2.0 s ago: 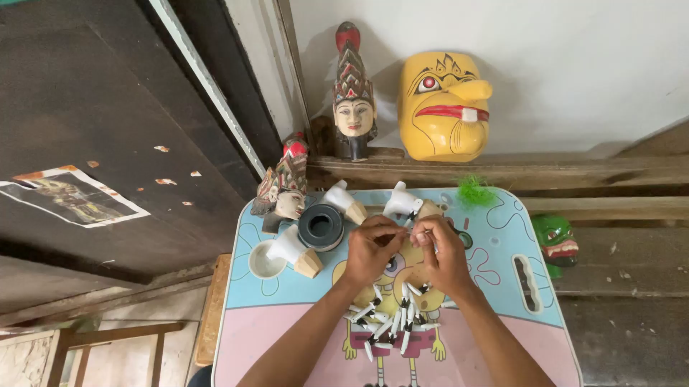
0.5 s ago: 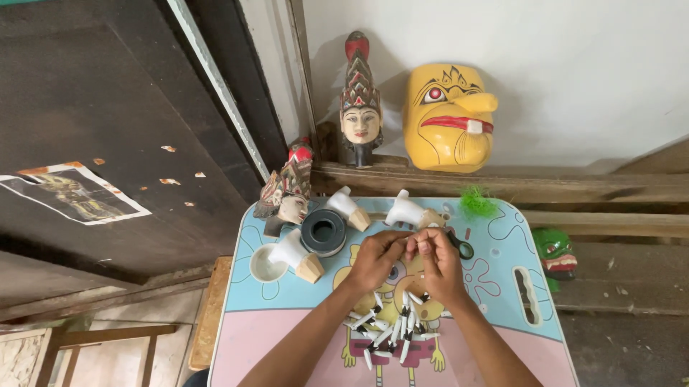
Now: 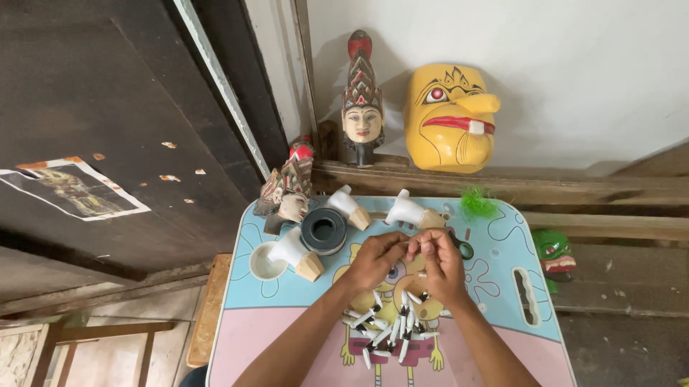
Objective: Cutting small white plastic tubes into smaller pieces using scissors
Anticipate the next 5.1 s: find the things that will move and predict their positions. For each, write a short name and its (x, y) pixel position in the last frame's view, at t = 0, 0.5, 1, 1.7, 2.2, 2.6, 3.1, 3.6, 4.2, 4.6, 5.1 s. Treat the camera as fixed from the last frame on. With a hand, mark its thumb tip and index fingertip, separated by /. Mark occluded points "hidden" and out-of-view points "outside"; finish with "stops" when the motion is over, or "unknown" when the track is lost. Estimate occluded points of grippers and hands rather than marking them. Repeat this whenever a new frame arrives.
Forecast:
black-handled scissors: (462, 246) (462, 246) (462, 246) (462, 246) (462, 246) (462, 246) (455, 245) (448, 244) (454, 236) (440, 231) (411, 264)
white tube piece with black joint and string: (409, 239) (403, 240) (411, 228) (409, 223) (408, 222) (406, 227) (404, 219) (392, 212) (389, 210) (385, 207) (383, 209)
left hand: (407, 246)/(413, 250) (401, 241)/(406, 253) (403, 244)/(410, 251) (402, 244)/(406, 245) (401, 241)/(407, 248) (400, 245)/(405, 247) (400, 238)/(403, 243) (388, 231)/(394, 233) (386, 228)/(393, 231) (385, 225)/(392, 227) (392, 224)/(399, 221)
right hand: (426, 240)/(420, 243) (429, 242)/(423, 242) (431, 243)/(426, 245) (426, 239)/(421, 242) (428, 235)/(423, 236) (425, 237)/(421, 238) (431, 233)/(426, 233) (459, 251)/(455, 238) (458, 250)/(460, 230) (436, 250)/(453, 206) (408, 284)/(410, 226)

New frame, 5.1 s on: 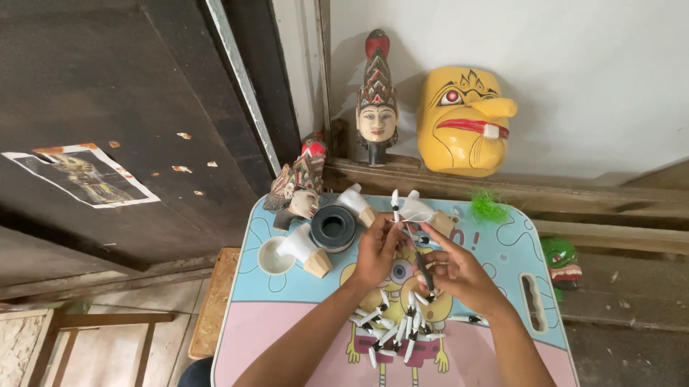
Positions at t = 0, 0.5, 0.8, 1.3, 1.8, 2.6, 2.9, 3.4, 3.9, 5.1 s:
white tube piece with black joint and string: (395, 209) (406, 207) (409, 209) (415, 214) (417, 217) (414, 218) (416, 219) (421, 222) (422, 221) (416, 218)
left hand: (404, 224)/(410, 220) (406, 228)/(408, 220) (408, 228)/(408, 221) (408, 230)/(410, 223) (410, 234)/(412, 226) (406, 230)/(411, 228) (409, 233)/(412, 232) (413, 238)/(417, 238) (413, 237)/(416, 235) (408, 233)/(413, 231)
right hand: (418, 284)/(422, 226) (419, 279)/(425, 221) (420, 278)/(439, 211) (421, 280)/(424, 220) (419, 289)/(419, 226) (419, 287)/(419, 232) (420, 283)/(430, 218) (421, 287)/(423, 227) (420, 283)/(417, 238) (417, 281)/(412, 237)

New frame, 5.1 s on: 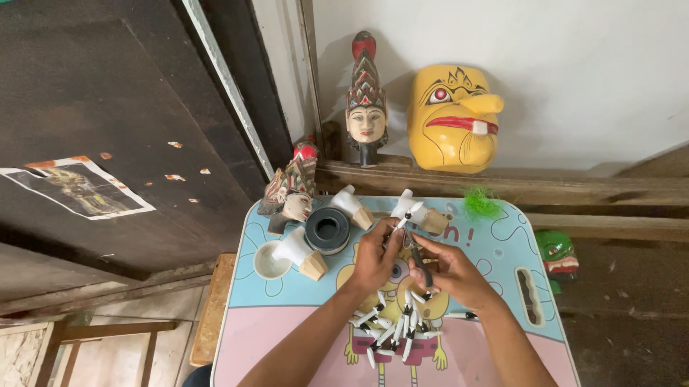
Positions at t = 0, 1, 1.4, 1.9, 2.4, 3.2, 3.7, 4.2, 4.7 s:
right hand: (412, 279)/(406, 235) (417, 277)/(410, 237) (421, 272)/(412, 237) (420, 270)/(408, 238) (419, 269)/(405, 237) (425, 273)/(413, 241) (419, 274)/(410, 239) (419, 266)/(407, 261) (418, 263)/(407, 261)

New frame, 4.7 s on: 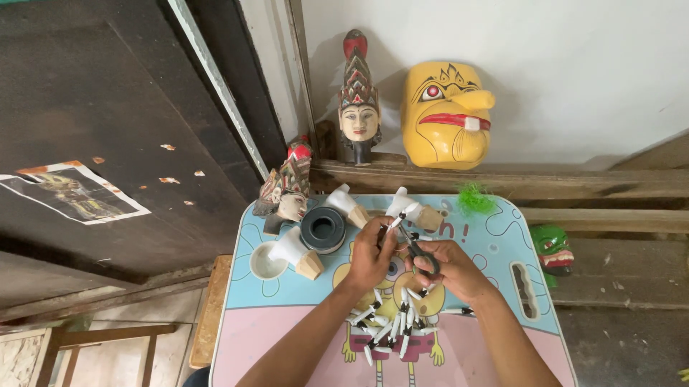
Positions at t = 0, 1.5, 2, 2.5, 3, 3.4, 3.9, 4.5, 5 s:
white tube piece with black joint and string: (402, 216) (395, 209) (399, 212) (398, 212) (401, 213) (402, 215) (392, 210) (386, 209) (393, 211)

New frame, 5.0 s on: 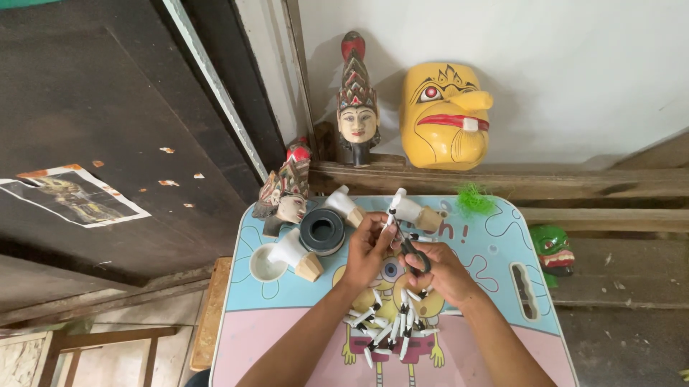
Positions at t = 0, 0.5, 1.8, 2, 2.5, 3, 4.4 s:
black-handled scissors: (409, 247) (415, 244) (474, 221) (468, 224) (450, 231) (446, 236) (427, 250)
white tube piece with black joint and string: (392, 212) (399, 218) (408, 220) (408, 216) (408, 220) (404, 222) hidden
white tube piece with black joint and string: (416, 238) (416, 238) (416, 238) (416, 238) (416, 238) (411, 236) (403, 227)
left hand: (392, 228)/(394, 223) (402, 232)/(401, 225) (397, 232)/(398, 233) (394, 226)/(398, 229) (398, 232)/(396, 226) (408, 243)/(409, 229) (409, 247)/(404, 226)
right hand: (407, 258)/(400, 261) (416, 251)/(411, 260) (460, 228)/(479, 213) (457, 236)/(475, 219) (437, 243)/(460, 223) (440, 252)/(444, 232) (409, 249)/(422, 240)

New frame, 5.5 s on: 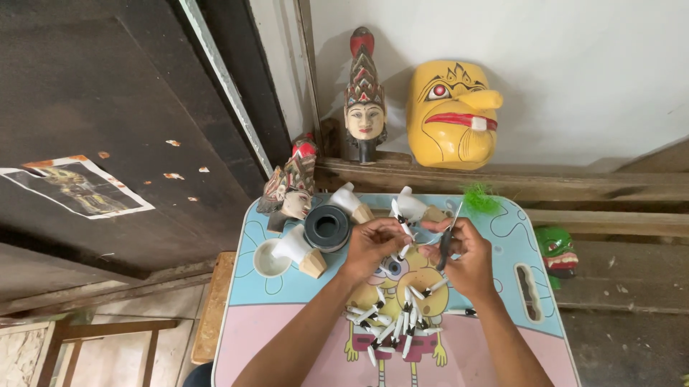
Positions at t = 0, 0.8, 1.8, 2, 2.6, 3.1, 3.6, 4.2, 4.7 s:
black-handled scissors: (447, 241) (444, 242) (445, 242) (443, 242) (446, 242) (445, 242) (445, 242) (425, 257) (420, 266)
white tube piece with black joint and string: (401, 219) (408, 223) (392, 225) (391, 226) (391, 224) (391, 227) (388, 226) (377, 223) (377, 222)
right hand: (420, 248)/(437, 230) (419, 243)/(435, 234) (417, 241)/(436, 235) (416, 242)/(435, 236) (418, 241)/(438, 235) (418, 240)/(437, 234) (418, 241)/(435, 234) (406, 269)/(411, 240) (399, 280)/(403, 251)

